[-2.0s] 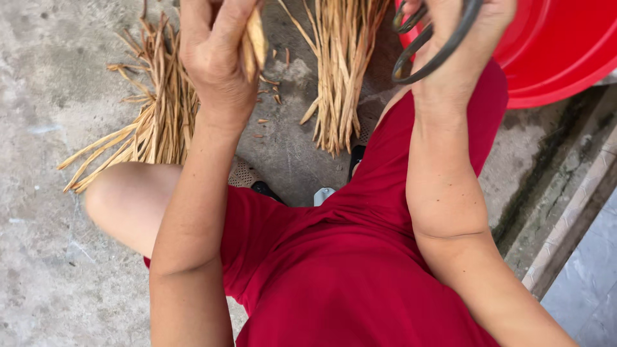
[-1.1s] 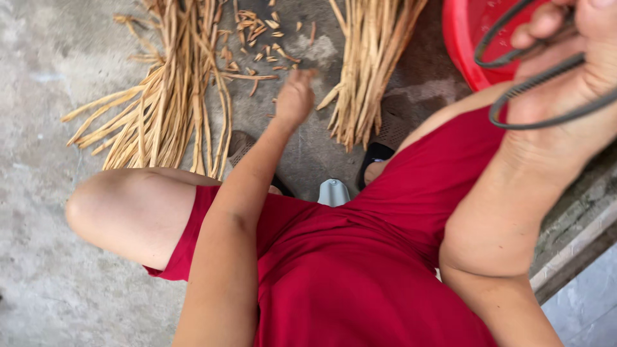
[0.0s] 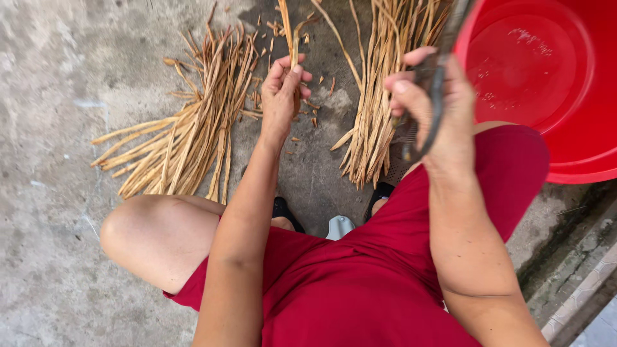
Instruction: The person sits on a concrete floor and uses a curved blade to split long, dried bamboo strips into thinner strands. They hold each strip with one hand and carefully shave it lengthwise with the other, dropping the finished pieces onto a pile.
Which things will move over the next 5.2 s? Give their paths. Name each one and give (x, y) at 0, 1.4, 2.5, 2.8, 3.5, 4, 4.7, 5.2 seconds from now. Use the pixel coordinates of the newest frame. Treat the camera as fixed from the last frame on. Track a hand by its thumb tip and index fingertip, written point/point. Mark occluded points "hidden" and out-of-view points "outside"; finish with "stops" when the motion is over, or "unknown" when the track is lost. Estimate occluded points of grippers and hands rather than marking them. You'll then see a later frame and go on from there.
large dark metal scissors: (443, 60) (363, 94) (382, 72) (381, 69) (421, 86) (299, 187) (363, 114) (401, 72)
pair of dried tan strips: (291, 43) (322, 81) (244, 89) (227, 81) (374, 94) (271, 123) (285, 136) (324, 123)
left hand: (298, 65)/(303, 54) (311, 100)/(315, 78) (234, 109)/(253, 91) (228, 87)/(240, 69) (303, 74)/(326, 88) (229, 23)/outside (293, 75)/(289, 56) (331, 99)/(324, 89)
right hand: (398, 82)/(411, 58) (338, 125)/(355, 96) (362, 80)/(358, 84) (339, 99)/(349, 78) (352, 110)/(371, 84) (308, 192)/(291, 178) (333, 121)/(344, 97) (352, 92)/(378, 68)

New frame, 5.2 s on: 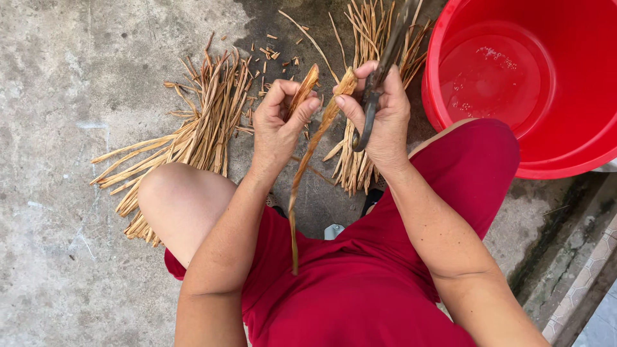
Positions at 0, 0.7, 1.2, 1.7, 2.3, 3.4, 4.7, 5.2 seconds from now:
large dark metal scissors: (378, 77) (369, 84) (348, 92) (322, 107) (323, 111) (356, 82) stops
pair of dried tan strips: (313, 125) (331, 137) (312, 129) (309, 128) (309, 135) (319, 145) (308, 148) (309, 151)
left hand: (318, 104)/(312, 95) (330, 115)/(324, 108) (301, 96)/(297, 84) (297, 97)/(293, 93) (299, 99)/(295, 97) (333, 120)/(328, 100) (321, 111)/(321, 100) (317, 108)/(315, 104)
right hand: (337, 97)/(357, 74) (332, 104)/(350, 78) (318, 128)/(339, 81) (303, 149)/(323, 96) (301, 142)/(319, 105) (326, 102)/(341, 79) (330, 103)/(343, 78) (324, 109)/(342, 79)

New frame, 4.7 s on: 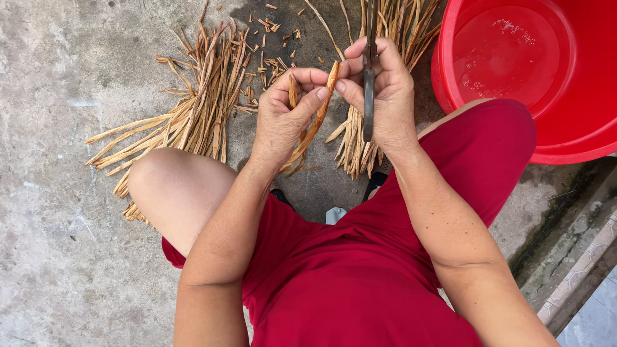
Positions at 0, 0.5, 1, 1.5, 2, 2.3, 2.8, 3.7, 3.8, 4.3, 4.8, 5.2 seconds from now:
large dark metal scissors: (369, 60) (367, 60) (320, 91) (322, 91) (330, 89) (329, 85) (375, 46) (384, 49) (376, 53) (326, 89) (474, 80) (488, 85)
pair of dried tan strips: (310, 130) (311, 133) (298, 131) (302, 132) (299, 129) (294, 98) (341, 68) (363, 52) (355, 50) (324, 59) (389, 57) (367, 96)
left hand: (324, 90)/(325, 78) (321, 87)/(318, 82) (290, 69)/(286, 70) (292, 70)/(289, 68) (297, 69)/(295, 67) (299, 93)/(305, 83) (359, 144)/(373, 122) (348, 106)/(360, 99) (345, 100)/(357, 97) (339, 93)/(342, 88) (388, 59)/(392, 36) (370, 131)/(366, 110)
right hand: (335, 82)/(350, 53) (328, 88)/(348, 54) (300, 134)/(320, 79) (301, 126)/(319, 88) (310, 112)/(322, 95) (325, 93)/(315, 105) (348, 77)/(350, 62) (359, 67)/(373, 53) (356, 70)/(369, 54) (338, 110)/(339, 84) (444, 51)/(458, 47) (456, 62)/(475, 52)

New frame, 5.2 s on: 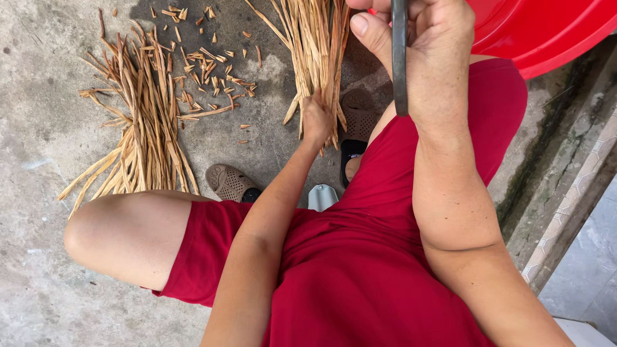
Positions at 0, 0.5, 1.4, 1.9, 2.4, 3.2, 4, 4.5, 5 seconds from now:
large dark metal scissors: (399, 39) (431, 30) (346, 22) (311, 12) (312, 28) (290, 32) (291, 34) (244, 95) (313, 10)
pair of dried tan strips: hidden hidden (142, 99) (119, 1) (230, 15) (166, 22) (266, 60) (227, 91) (237, 90)
left hand: (326, 96)/(315, 74) (218, 84)/(199, 77) (155, 101)/(146, 108) (135, 32)/(132, 14) (208, 80)/(204, 53) (171, 76)/(170, 53) (252, 200)/(255, 102) (188, 42)/(198, 21) (246, 72)/(246, 55)
right hand: (353, 20)/(369, 1) (383, 37)/outside (307, 53)/(322, 10) (286, 54)/(289, 13) (285, 76)/(298, 17) (267, 64)/(278, 48) (259, 71)/(267, 44) (241, 124)/(240, 106) (272, 40)/(284, 15)

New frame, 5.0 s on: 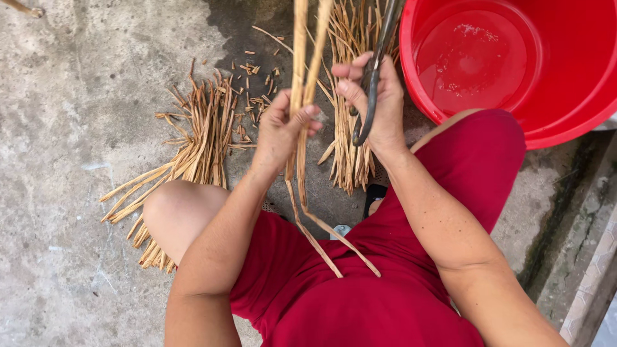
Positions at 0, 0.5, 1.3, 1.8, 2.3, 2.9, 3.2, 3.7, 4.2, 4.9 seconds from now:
large dark metal scissors: (375, 67) (346, 82) (330, 99) (332, 101) (332, 99) (325, 106) (327, 105) (320, 108) (318, 106) (329, 94)
pair of dried tan strips: (299, 120) (322, 125) (302, 134) (302, 140) (310, 147) (313, 149) (314, 154) (310, 154) (308, 156) (311, 151)
left hand: (310, 107)/(311, 96) (320, 105)/(323, 86) (299, 86)/(300, 77) (302, 93)/(296, 81) (313, 103)/(304, 87) (308, 103)/(299, 94) (310, 107)/(300, 101) (302, 107)/(294, 103) (305, 113)/(296, 110) (323, 118)/(320, 110)
right hand: (341, 83)/(353, 68) (319, 109)/(330, 87) (310, 120)/(319, 96) (312, 137)/(329, 88) (307, 133)/(330, 84) (301, 136)/(319, 93) (302, 136)/(321, 93) (301, 137)/(314, 107) (298, 136)/(315, 108) (308, 115)/(321, 86)

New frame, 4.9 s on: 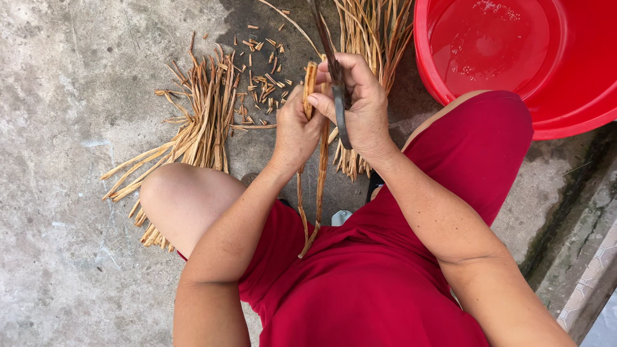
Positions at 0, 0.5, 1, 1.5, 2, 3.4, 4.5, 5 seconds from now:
large dark metal scissors: (335, 73) (370, 58) (341, 77) (331, 81) (313, 92) (317, 79) (517, 77) (511, 69)
pair of dried tan strips: (314, 135) (322, 120) (322, 122) (302, 112) (298, 116) (294, 119) (377, 64) (361, 92)
left hand: (328, 100)/(325, 91) (300, 81)/(313, 80) (317, 95)/(313, 84) (282, 77)/(282, 72) (280, 77)/(277, 82) (278, 82)/(279, 81) (385, 93)/(399, 88) (356, 156)/(375, 143)
right hand: (312, 96)/(327, 64) (336, 82)/(347, 52) (314, 100)/(331, 65) (306, 123)/(326, 65) (296, 135)/(313, 78) (297, 113)/(305, 87) (547, 33)/(537, 38) (529, 29)/(515, 41)

